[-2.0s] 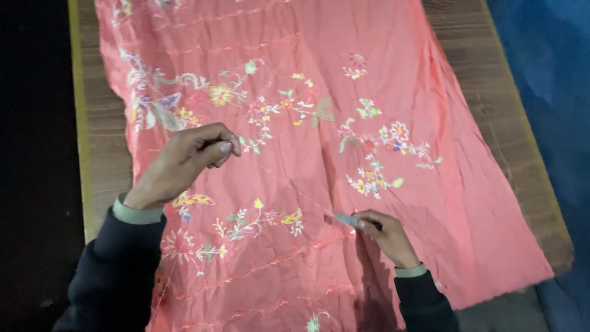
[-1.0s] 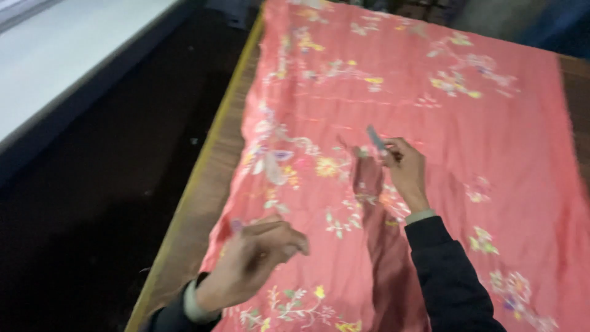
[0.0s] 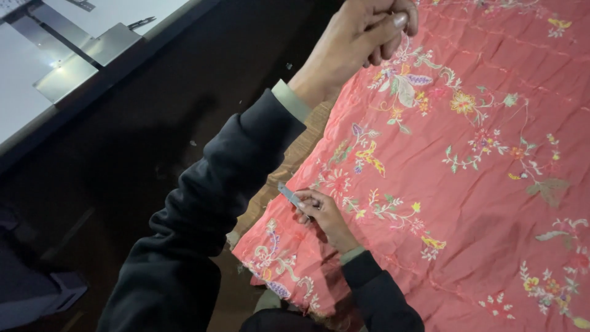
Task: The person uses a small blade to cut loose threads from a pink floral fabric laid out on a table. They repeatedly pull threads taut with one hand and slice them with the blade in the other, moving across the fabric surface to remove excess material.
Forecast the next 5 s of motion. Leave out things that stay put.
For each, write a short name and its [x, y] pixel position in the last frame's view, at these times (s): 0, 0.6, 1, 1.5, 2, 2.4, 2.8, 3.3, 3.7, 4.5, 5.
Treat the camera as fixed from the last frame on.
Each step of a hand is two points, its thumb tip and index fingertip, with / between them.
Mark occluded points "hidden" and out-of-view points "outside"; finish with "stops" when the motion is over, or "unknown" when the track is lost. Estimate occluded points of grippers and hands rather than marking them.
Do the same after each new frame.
small metal blade: [290, 196] [341, 232] [373, 224] [380, 225] [333, 167] [335, 171] [338, 174] [337, 174] [334, 172] [289, 200] [367, 168]
bunch of long white threads: hidden [266, 33] [218, 64] [218, 64] hidden hidden hidden hidden hidden hidden hidden
left hand: [402, 17]/[408, 35] [219, 3]/outside [270, 132]/[254, 135] [216, 133]/[213, 105] [310, 176]/[305, 175] [310, 182]/[307, 174] [306, 181]/[299, 175] [307, 184]/[298, 175] [304, 179]/[302, 178] [283, 180]/[289, 178] [333, 162]/[332, 153]
right hand: [299, 204]/[294, 196] [352, 243]/[346, 230] [379, 237]/[379, 223] [384, 241]/[386, 233] [336, 178]/[339, 174] [339, 183]/[340, 182] [342, 185]/[343, 185] [342, 185]/[343, 184] [338, 183]/[339, 183] [294, 206]/[292, 200] [369, 183]/[369, 182]

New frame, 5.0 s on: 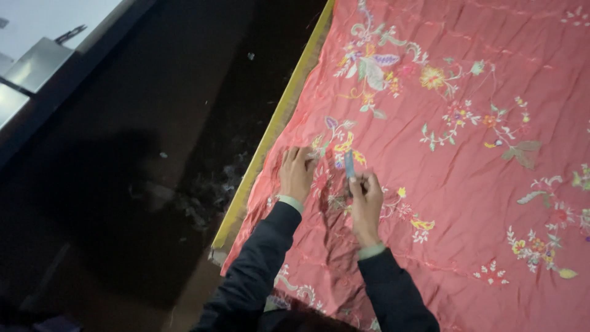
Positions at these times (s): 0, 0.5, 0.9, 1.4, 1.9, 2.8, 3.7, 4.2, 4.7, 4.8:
small metal blade: [349, 165] [347, 144] [312, 127] [332, 136] [327, 154] [308, 178] [396, 257] [415, 235] [398, 212] [402, 219]
pink floral embroidered fabric: [442, 148] [442, 148] [442, 148] [443, 148] [448, 150] [450, 156] [456, 185] [458, 187] [475, 182] [476, 182]
left hand: [313, 162]/[311, 153] [311, 160]/[312, 157] [310, 163]/[309, 161] [313, 160]/[313, 161] [313, 164]/[316, 164] [284, 166]/[288, 166] [373, 220]/[378, 201] [371, 216]/[373, 211] [392, 223]/[388, 224] [391, 223]/[390, 223]
right hand: [354, 180]/[354, 178] [353, 155]/[352, 154] [322, 133]/[322, 129] [341, 143]/[340, 141] [334, 161]/[334, 157] [315, 184]/[313, 181] [405, 267]/[402, 260] [424, 247]/[420, 241] [403, 225]/[402, 218] [408, 229]/[406, 221]

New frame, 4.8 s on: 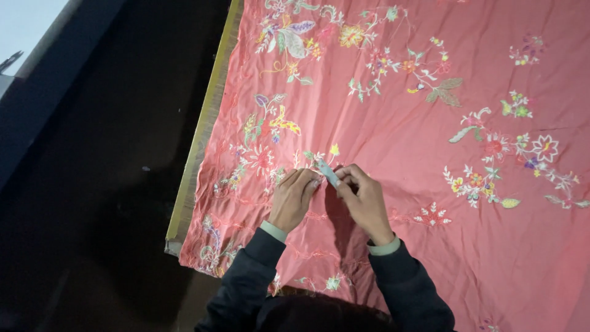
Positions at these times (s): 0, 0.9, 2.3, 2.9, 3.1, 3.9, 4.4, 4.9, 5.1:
small metal blade: [329, 174] [296, 184] [312, 173] [294, 211] [303, 205] [280, 183] [276, 201] [326, 206] [334, 207]
small wad of thread scraps: hidden hidden hidden [279, 205] [268, 199] [257, 195] [202, 174] [111, 119] hidden
left hand: [318, 180]/[319, 181] [274, 173]/[280, 175] [300, 188]/[299, 189] [283, 208]/[287, 206] [273, 195]/[274, 193] [263, 194]/[264, 194] [209, 169]/[207, 178] [160, 115]/[139, 77] [164, 129]/[156, 112]
right hand: [336, 183]/[333, 176] [303, 188]/[299, 179] [320, 186]/[317, 175] [300, 218]/[292, 206] [313, 214]/[308, 204] [288, 195]/[286, 184] [287, 214]/[281, 200] [332, 219]/[332, 211] [342, 217]/[338, 212]

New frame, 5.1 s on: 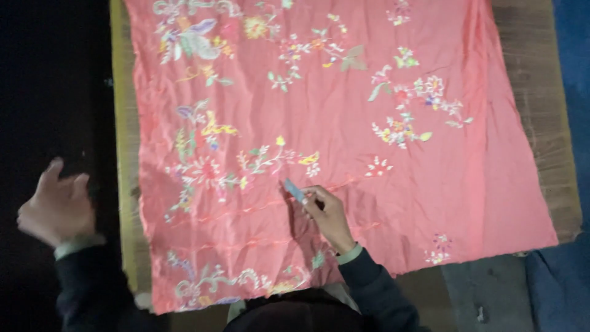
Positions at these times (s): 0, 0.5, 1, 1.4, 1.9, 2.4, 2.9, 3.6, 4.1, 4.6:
small metal blade: [295, 191] [353, 165] [438, 146] [457, 122] [442, 121] [453, 108] [463, 96] [457, 111] [470, 122] [476, 122]
pink floral embroidered fabric: [318, 120] [318, 120] [318, 120] [318, 120] [351, 94] [354, 92] [354, 92] [363, 87] [377, 79] [381, 76]
left hand: [78, 176]/[60, 160] [284, 168]/[282, 153] [420, 141]/[416, 130] [432, 138]/[427, 137] [462, 142]/[467, 143] [455, 118]/[454, 115] [448, 118]/[443, 117] [453, 118]/[452, 118] [455, 111]/[460, 111] [443, 101]/[449, 99]
right hand: [306, 197]/[300, 194] [359, 175]/[357, 173] [439, 158]/[438, 157] [460, 132]/[460, 130] [453, 131]/[447, 124] [437, 160]/[430, 156] [464, 105]/[462, 106] [467, 119]/[465, 115] [480, 129]/[476, 126] [488, 129]/[482, 122]

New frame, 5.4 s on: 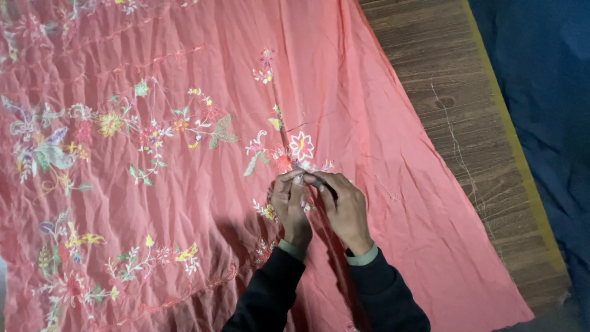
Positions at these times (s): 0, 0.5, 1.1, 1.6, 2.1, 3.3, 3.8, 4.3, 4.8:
small metal blade: [308, 172] [369, 186] [358, 180] [355, 167] [352, 164] [314, 152] [304, 150] [306, 159] [307, 163]
pink floral embroidered fabric: [221, 157] [224, 156] [225, 154] [211, 153] [212, 156] [208, 150] [210, 150] [206, 150] [206, 146]
left hand: [298, 178]/[300, 172] [337, 173]/[340, 164] [337, 181]/[338, 179] [337, 174]/[340, 172] [301, 157]/[303, 151] [295, 159]/[298, 155] [295, 158]/[294, 157] [296, 159]/[295, 157] [291, 155]/[291, 151]
right hand: [319, 184]/[310, 173] [377, 201]/[376, 189] [366, 194]/[368, 180] [364, 182]/[365, 169] [363, 178]/[361, 164] [324, 162]/[322, 153] [311, 161]/[312, 150] [314, 169]/[312, 160] [322, 174]/[320, 157]

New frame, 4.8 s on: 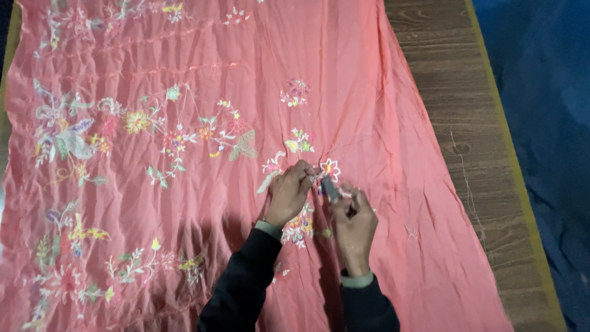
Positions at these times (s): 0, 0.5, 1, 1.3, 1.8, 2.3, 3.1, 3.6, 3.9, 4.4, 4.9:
small metal blade: [329, 188] [330, 171] [338, 173] [332, 174] [328, 173] [328, 174] [323, 175] [308, 173] [303, 175] [305, 180] [350, 198]
left hand: [312, 178]/[313, 174] [313, 179]/[314, 176] [318, 188]/[317, 180] [318, 185]/[317, 184] [321, 189]/[321, 190] [312, 186]/[312, 188] [303, 179]/[302, 178] [296, 184]/[294, 190] [295, 186]/[297, 190] [290, 187]/[297, 189] [320, 186]/[314, 174]
right hand: [343, 201]/[342, 184] [333, 185]/[337, 172] [339, 187]/[349, 172] [338, 188]/[340, 175] [334, 186]/[335, 174] [334, 187]/[335, 175] [330, 188]/[329, 175] [318, 184]/[314, 171] [313, 183]/[307, 173] [317, 187]/[310, 177] [359, 209]/[357, 198]

